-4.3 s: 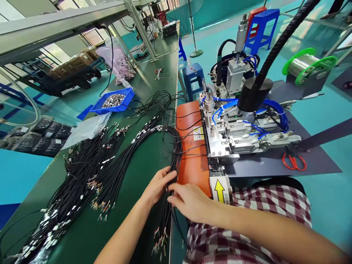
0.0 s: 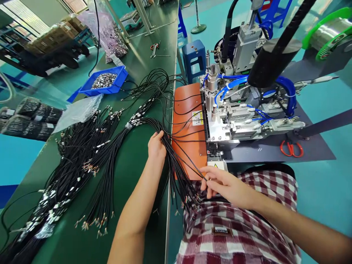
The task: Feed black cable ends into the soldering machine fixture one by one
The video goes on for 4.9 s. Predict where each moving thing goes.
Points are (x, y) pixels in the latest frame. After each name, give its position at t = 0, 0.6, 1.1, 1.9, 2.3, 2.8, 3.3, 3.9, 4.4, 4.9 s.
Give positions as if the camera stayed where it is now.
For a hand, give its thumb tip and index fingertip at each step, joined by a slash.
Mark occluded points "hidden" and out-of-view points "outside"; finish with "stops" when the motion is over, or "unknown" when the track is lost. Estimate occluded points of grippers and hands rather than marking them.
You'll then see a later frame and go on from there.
single black cable: (186, 155) (194, 156) (188, 157) (191, 155) (188, 152) (188, 151) (187, 153) (187, 154) (186, 155) (184, 156)
left hand: (164, 129)/(159, 129) (184, 176)/(186, 164) (217, 175)/(220, 172) (222, 160)/(226, 164) (218, 153)/(221, 149) (216, 154)/(217, 153) (219, 155)/(217, 158) (220, 156)/(216, 162) (212, 156)/(219, 154) (208, 157)/(217, 153)
right hand: (206, 180)/(199, 171) (220, 182)/(213, 174) (230, 172)/(226, 166) (232, 156)/(229, 159) (222, 156)/(223, 158) (222, 156)/(224, 160) (218, 160)/(219, 164) (221, 156)/(220, 160) (228, 149)/(231, 155) (224, 149)/(226, 155)

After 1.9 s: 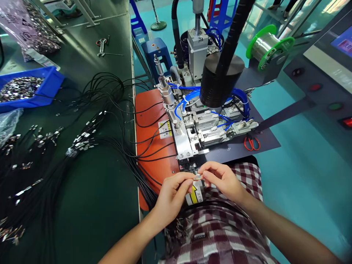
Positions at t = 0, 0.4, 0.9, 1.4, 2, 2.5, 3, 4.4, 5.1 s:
left hand: (193, 179)/(197, 181) (187, 174)/(192, 166) (185, 175)/(187, 172) (188, 176)/(189, 176) (191, 175)/(188, 181) (183, 174)/(190, 170) (180, 175)/(189, 167) stops
right hand: (202, 173)/(200, 175) (192, 174)/(194, 176) (193, 174)/(195, 177) (190, 178)/(191, 184) (192, 174)/(192, 177) (199, 162)/(202, 167) (196, 162)/(199, 167) stops

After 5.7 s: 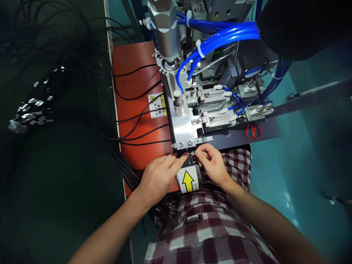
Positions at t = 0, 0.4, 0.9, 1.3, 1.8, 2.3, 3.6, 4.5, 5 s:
left hand: (175, 164)/(186, 155) (176, 164)/(186, 156) (175, 162)/(186, 155) (175, 161)/(186, 155) (175, 161)/(186, 155) (175, 161)/(186, 155) (173, 180)/(172, 160) (169, 177)/(170, 158) (167, 176)/(171, 158)
right hand: (196, 151)/(198, 156) (195, 150)/(198, 155) (195, 150)/(198, 155) (197, 149)/(197, 154) (197, 149)/(198, 154) (200, 154)/(199, 158) (196, 148)/(197, 154) (213, 153)/(208, 157) (216, 154)/(211, 158)

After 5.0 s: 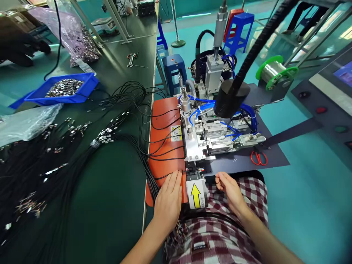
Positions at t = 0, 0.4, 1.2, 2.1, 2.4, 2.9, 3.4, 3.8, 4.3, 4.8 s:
single black cable: (160, 177) (160, 168) (169, 161) stops
single black cable: hidden hidden (173, 184) (162, 183) stops
left hand: (179, 187)/(182, 172) (174, 175)/(181, 163) (161, 183)/(166, 182) (195, 181)/(198, 182) (194, 181)/(198, 174) (194, 182)/(198, 173) (196, 180)/(200, 175) (199, 176)/(199, 179) (198, 173)/(196, 177) (198, 174)/(196, 178)
right hand: (219, 172)/(216, 178) (219, 174)/(217, 177) (211, 187)/(197, 186) (202, 178)/(203, 180) (201, 177)/(201, 179) (202, 176)/(202, 179) (198, 179)/(199, 184) (199, 181)/(199, 186) (201, 175)/(201, 178) (198, 175)/(200, 179)

